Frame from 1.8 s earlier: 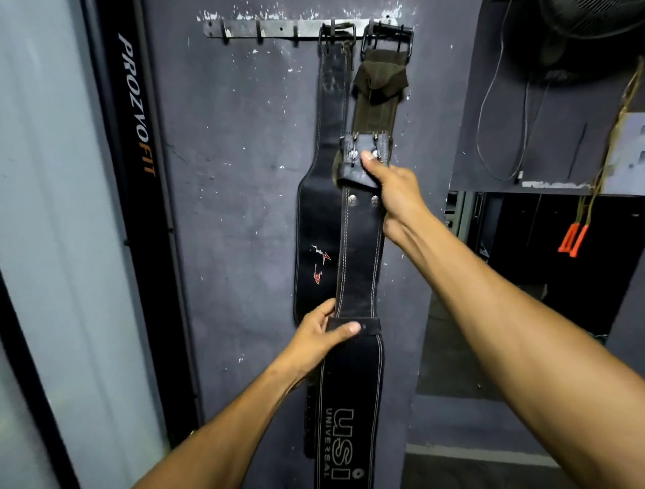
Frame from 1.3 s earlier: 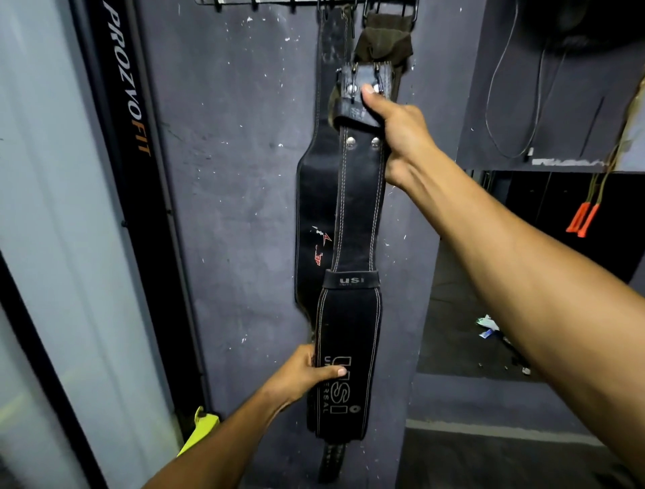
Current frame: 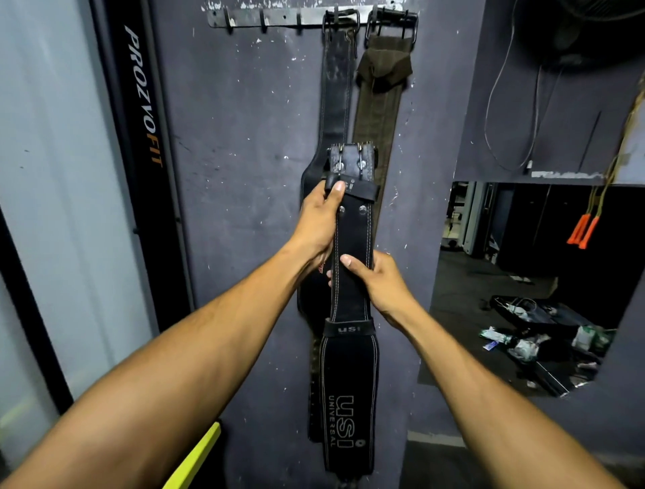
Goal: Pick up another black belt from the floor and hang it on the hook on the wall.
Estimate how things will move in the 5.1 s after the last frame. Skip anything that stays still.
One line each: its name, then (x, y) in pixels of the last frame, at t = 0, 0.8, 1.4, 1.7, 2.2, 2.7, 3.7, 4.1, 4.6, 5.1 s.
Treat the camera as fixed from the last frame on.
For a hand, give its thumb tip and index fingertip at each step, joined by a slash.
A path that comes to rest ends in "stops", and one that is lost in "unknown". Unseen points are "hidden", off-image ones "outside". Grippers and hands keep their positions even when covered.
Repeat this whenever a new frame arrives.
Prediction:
black USI leather belt: (350, 331) (333, 306) (319, 315) (306, 285) (286, 238) (281, 219) (330, 161) (315, 173) (307, 188) (306, 198)
left hand: (341, 188)/(351, 188) (327, 155)/(336, 151) (317, 182)/(327, 178) (304, 169)/(312, 164) (285, 145)/(294, 138) (272, 126)/(283, 123) (287, 25)/(292, 15) (287, 52)/(292, 54) (293, 100)/(303, 106) (289, 158)/(297, 171)
right hand: (344, 261)/(339, 264) (328, 356)/(330, 333) (356, 154)/(339, 181) (325, 124)/(328, 152) (294, 106)/(294, 121) (281, 94)/(283, 95) outside/(318, 15) (305, 42)/(312, 54) (300, 95)/(300, 109) (303, 158)/(309, 171)

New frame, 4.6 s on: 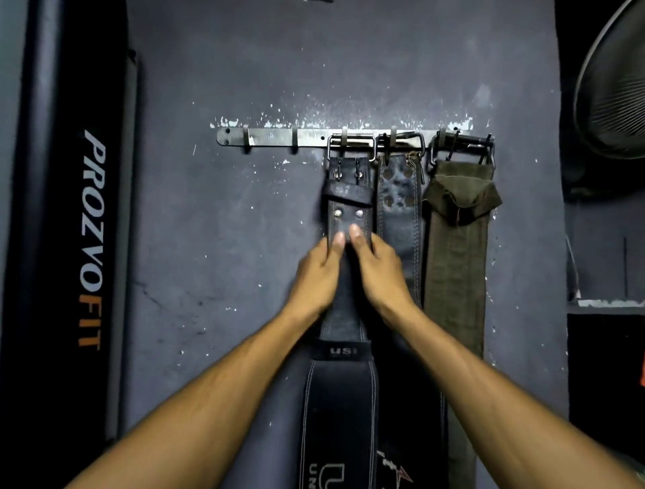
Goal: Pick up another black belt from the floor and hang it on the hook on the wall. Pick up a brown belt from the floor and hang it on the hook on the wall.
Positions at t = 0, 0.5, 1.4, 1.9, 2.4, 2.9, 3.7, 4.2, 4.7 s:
black USI leather belt: (344, 353) (350, 378) (346, 430) (354, 462) outside (374, 415) stops
left hand: (339, 235)/(347, 241) (335, 321)/(338, 334) outside outside outside outside outside outside outside
right hand: (352, 228)/(344, 245) (356, 319)/(368, 341) outside/(342, 479) outside outside outside outside outside outside

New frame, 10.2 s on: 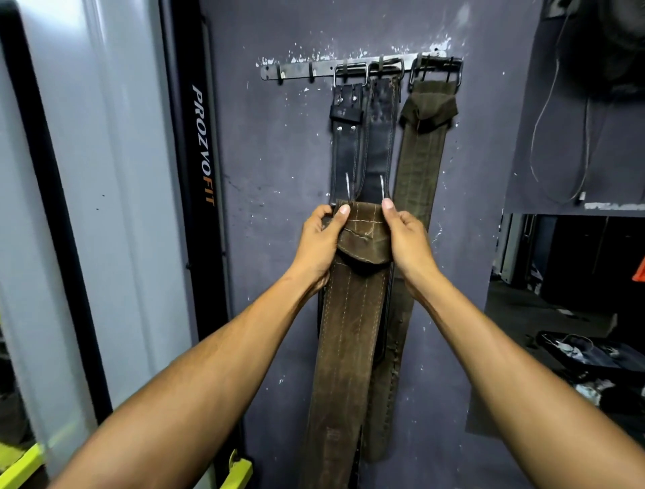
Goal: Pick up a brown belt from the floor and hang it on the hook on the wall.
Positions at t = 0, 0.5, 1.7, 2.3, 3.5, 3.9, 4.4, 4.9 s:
brown leather belt: (348, 348) (344, 310) (325, 203) (322, 222) (318, 260) (313, 271) (310, 286) (303, 284)
left hand: (347, 212)/(350, 215) (330, 184)/(330, 191) (294, 106)/(301, 110) (295, 170)/(308, 174) (302, 307)/(309, 302) (293, 359)/(298, 350) (277, 394)/(280, 386) (285, 423)/(280, 403)
right hand: (386, 200)/(373, 221) (368, 181)/(374, 175) (315, 96)/(326, 95) (310, 165)/(313, 167) (307, 294)/(305, 291) (299, 350)/(299, 341) (291, 389)/(295, 378) (311, 417)/(329, 411)

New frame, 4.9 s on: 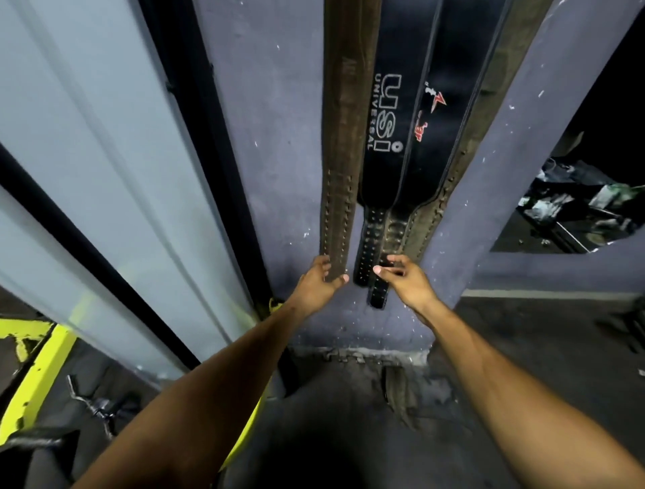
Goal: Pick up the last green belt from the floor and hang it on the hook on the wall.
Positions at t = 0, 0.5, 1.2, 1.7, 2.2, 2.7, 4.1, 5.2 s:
olive green belt: (399, 393) (399, 393) (399, 393) (402, 398) (418, 382) (451, 317) (525, 292) (473, 240)
left hand: (347, 278)/(331, 259) (428, 326)/(414, 312) (414, 366)/(407, 360) (399, 389)/(390, 387) (405, 376)/(409, 380) (419, 316)/(417, 316) (463, 188)/(466, 197) (486, 61)/(465, 80)
right hand: (374, 268)/(386, 259) (454, 319)/(459, 318) (436, 369)/(438, 369) (405, 397)/(408, 397) (427, 378)/(427, 382) (472, 318)/(471, 317) (534, 232)/(511, 208) (502, 82)/(492, 80)

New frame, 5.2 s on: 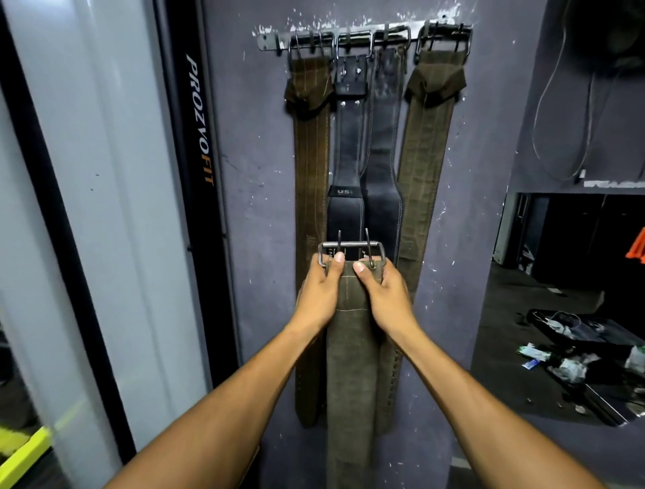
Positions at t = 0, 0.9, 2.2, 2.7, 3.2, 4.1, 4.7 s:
olive green belt: (352, 363) (387, 300) (381, 351) (373, 341) (361, 320) (340, 257) (287, 167)
left hand: (340, 254)/(342, 260) (382, 217)/(390, 223) (362, 205)/(372, 214) (358, 181)/(366, 191) (343, 146)/(350, 156) (318, 128)/(319, 142) (262, 47)/(256, 44)
right hand: (357, 263)/(356, 261) (403, 145)/(406, 159) (389, 204)/(391, 216) (372, 279)/(368, 271) (359, 378)/(356, 367) (350, 143)/(368, 119) (281, 48)/(294, 29)

